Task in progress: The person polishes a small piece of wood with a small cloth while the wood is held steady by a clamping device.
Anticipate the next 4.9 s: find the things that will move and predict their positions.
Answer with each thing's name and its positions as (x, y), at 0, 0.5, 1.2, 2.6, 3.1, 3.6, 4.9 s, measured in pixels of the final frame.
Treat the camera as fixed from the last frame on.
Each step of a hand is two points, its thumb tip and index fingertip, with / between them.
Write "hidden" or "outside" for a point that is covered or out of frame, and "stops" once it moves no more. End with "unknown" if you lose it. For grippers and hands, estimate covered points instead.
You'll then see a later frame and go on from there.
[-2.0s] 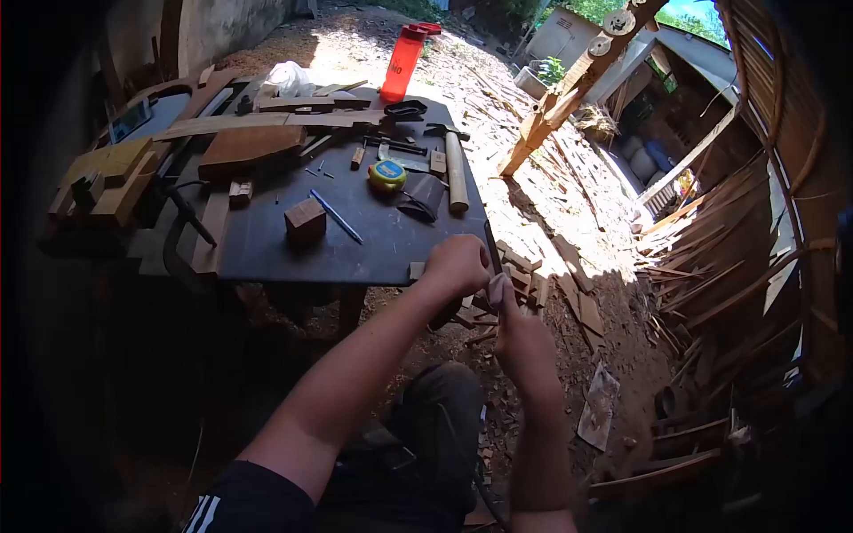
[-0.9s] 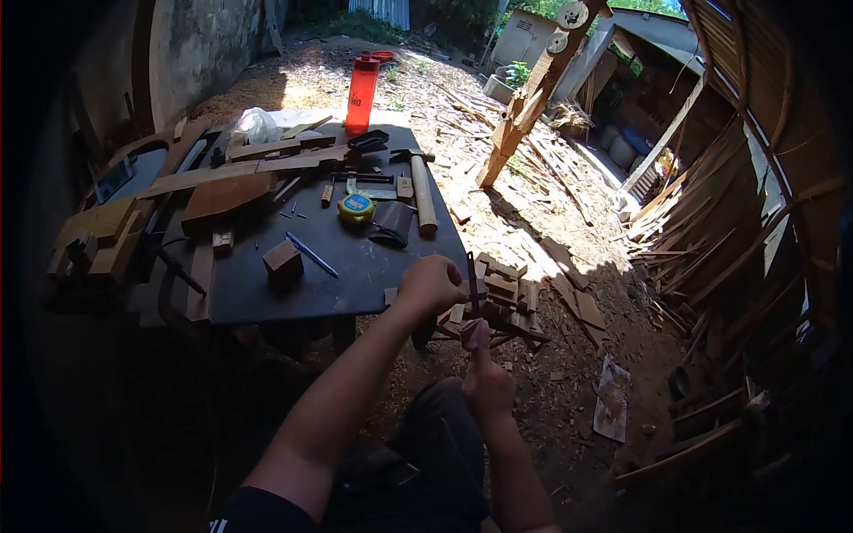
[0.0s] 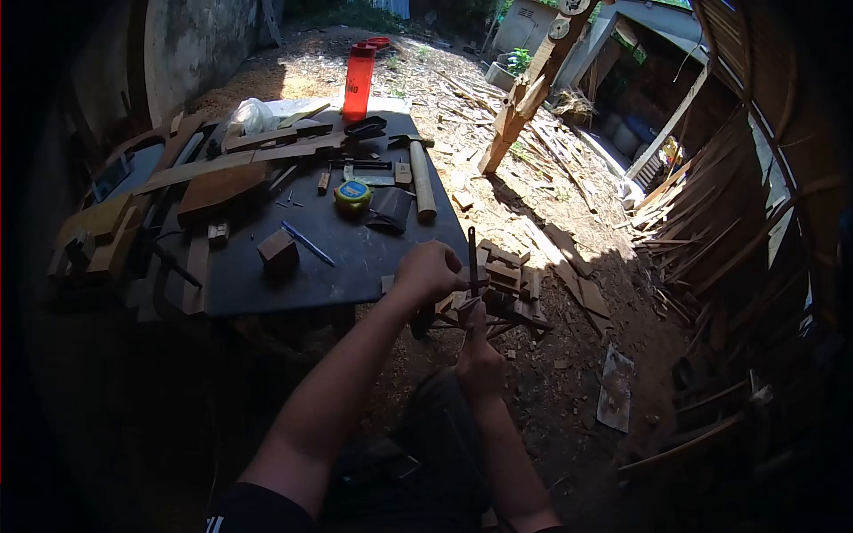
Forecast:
thin dark saw blade with cloth-wrapped handle: (475, 296) (481, 318) (474, 279) (467, 269) (471, 283) (467, 306) (470, 309)
left hand: (463, 287)/(451, 271) (464, 286)/(454, 271) (463, 291)/(453, 274) (459, 282)/(453, 274) (451, 278)/(448, 270) stops
right hand: (469, 339)/(486, 304) (483, 371)/(494, 332) (484, 326)/(489, 288) (479, 305)/(478, 273) (483, 317)/(478, 284) (474, 349)/(477, 306) (460, 347)/(477, 319)

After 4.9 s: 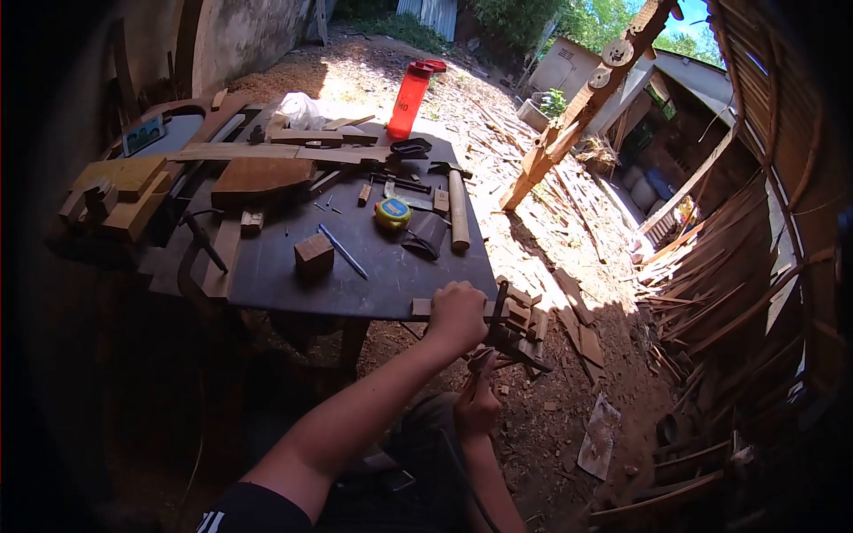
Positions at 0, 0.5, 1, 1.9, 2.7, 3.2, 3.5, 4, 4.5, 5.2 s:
thin dark saw blade with cloth-wrapped handle: (489, 342) (495, 319) (496, 307) (488, 294) (490, 302) (491, 297) (500, 322) (492, 297) (488, 297) (491, 314)
small flat wooden strip: (458, 309) (459, 309) (457, 310) (460, 311) (464, 313) (472, 312) (479, 316) (475, 312) (478, 315) (455, 310)
left hand: (473, 313)/(478, 308) (476, 314)/(480, 308) (478, 315)/(480, 306) (480, 316)/(487, 285) (488, 313)/(486, 276) stops
right hand: (474, 376)/(495, 352) (481, 353)/(503, 324) (494, 353)/(508, 310) (498, 345)/(504, 299) (498, 345)/(501, 305) (491, 334)/(499, 304) (502, 367)/(510, 330) (485, 340)/(498, 309) (485, 340)/(496, 303) (492, 354)/(499, 316)

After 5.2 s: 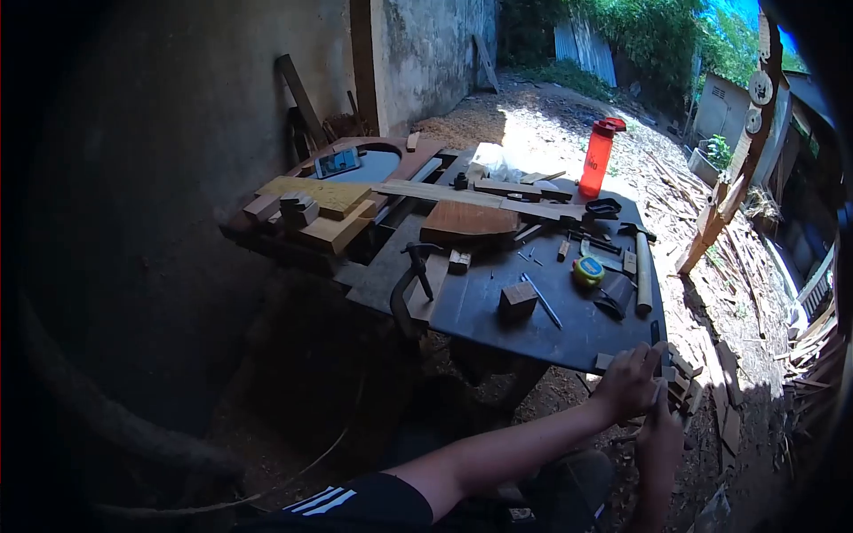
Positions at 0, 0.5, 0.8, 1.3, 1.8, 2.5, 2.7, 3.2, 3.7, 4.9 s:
thin dark saw blade with cloth-wrapped handle: (658, 377) (657, 364) (655, 401) (663, 411) (670, 390) (667, 397) (667, 387) (665, 379) (664, 379) (662, 371)
left hand: (652, 379)/(659, 340) (646, 379)/(663, 341) (640, 378)/(661, 341) (649, 385)/(654, 370) stops
right hand: (651, 415)/(665, 380) (653, 410)/(665, 374) (638, 457)/(661, 415) (646, 463)/(670, 423) (657, 431)/(675, 398) (656, 447)/(671, 408) (660, 433)/(675, 393) (654, 424)/(671, 386) (652, 417)/(671, 385) (652, 417)/(671, 377)

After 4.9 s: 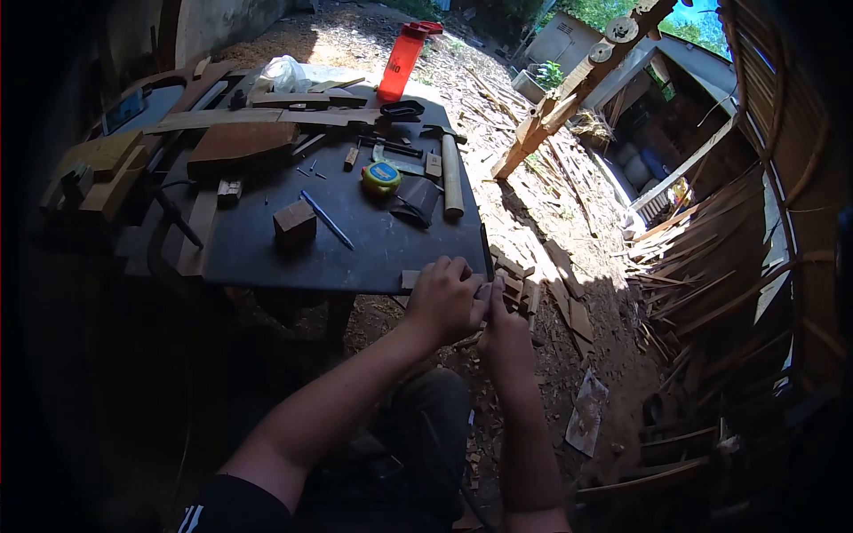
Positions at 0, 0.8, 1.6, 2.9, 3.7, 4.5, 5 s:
thin dark saw blade with cloth-wrapped handle: (489, 281) (495, 308) (493, 313) (493, 287) (494, 290) (489, 309) (493, 290)
right hand: (490, 333)/(502, 287) (503, 346)/(501, 305) (496, 355)/(500, 310) (483, 323)/(499, 292) (486, 331)/(502, 294) (477, 339)/(502, 311) (481, 335)/(487, 299)

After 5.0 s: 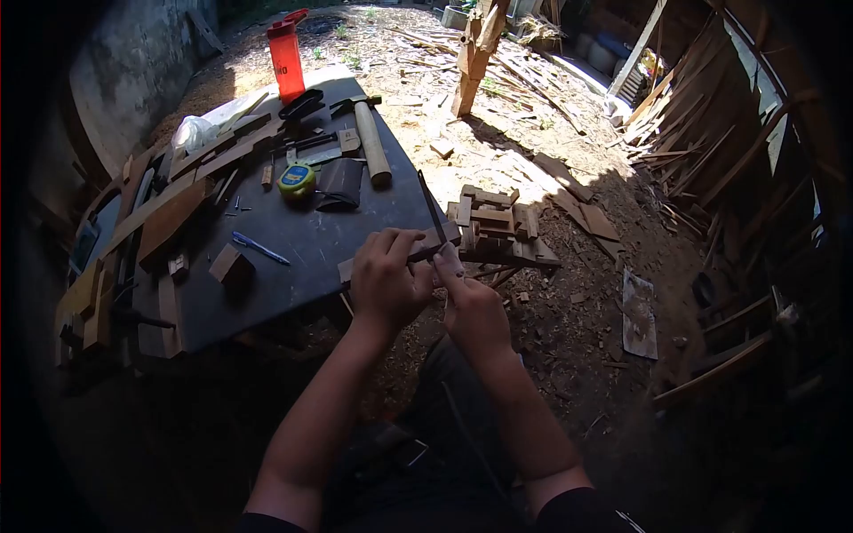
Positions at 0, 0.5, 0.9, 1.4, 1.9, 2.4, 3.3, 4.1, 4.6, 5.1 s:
thin dark saw blade with cloth-wrapped handle: (444, 243) (441, 241) (445, 248) (435, 236) (450, 276) (441, 253) (432, 233) (442, 239) (451, 270) (460, 292)
right hand: (451, 295)/(439, 256) (461, 294)/(459, 239) (462, 306)/(461, 247) (461, 281)/(448, 232) (471, 320)/(457, 272) (459, 292)/(446, 249) (458, 276)/(446, 227) (449, 284)/(453, 239) (454, 312)/(463, 272) (471, 349)/(478, 304)

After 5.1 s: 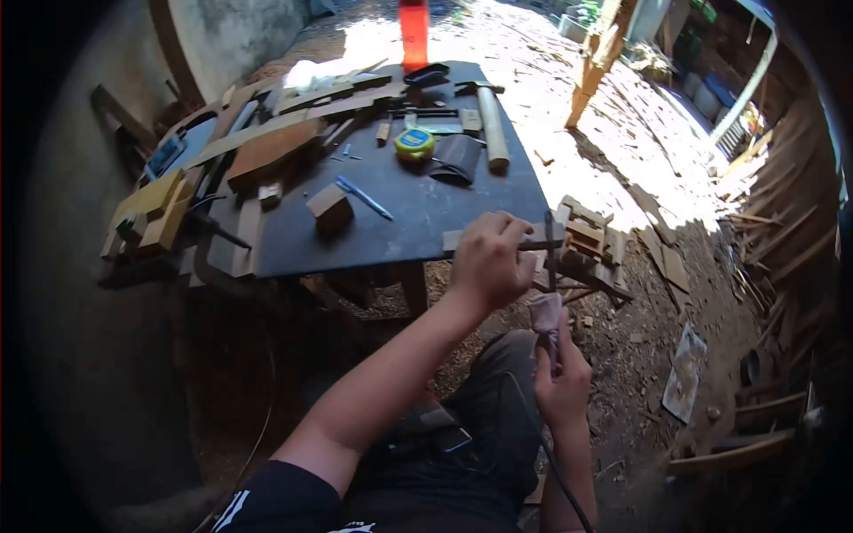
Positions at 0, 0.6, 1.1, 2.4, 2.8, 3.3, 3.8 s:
thin dark saw blade with cloth-wrapped handle: (552, 292) (545, 242) (547, 254) (553, 254) (554, 273) (551, 245) (548, 244)
left hand: (520, 250)/(525, 233) (528, 258)/(519, 239) (528, 256)/(519, 240) (518, 257)/(523, 233) (521, 259)/(529, 229) (515, 262)/(522, 247) (518, 263)/(518, 253)
right hand: (545, 350)/(567, 308) (561, 300)/(562, 256) (563, 310)/(565, 270) (557, 331)/(571, 276) (555, 349)/(569, 288) (554, 323)/(568, 265) (548, 312)/(563, 258)

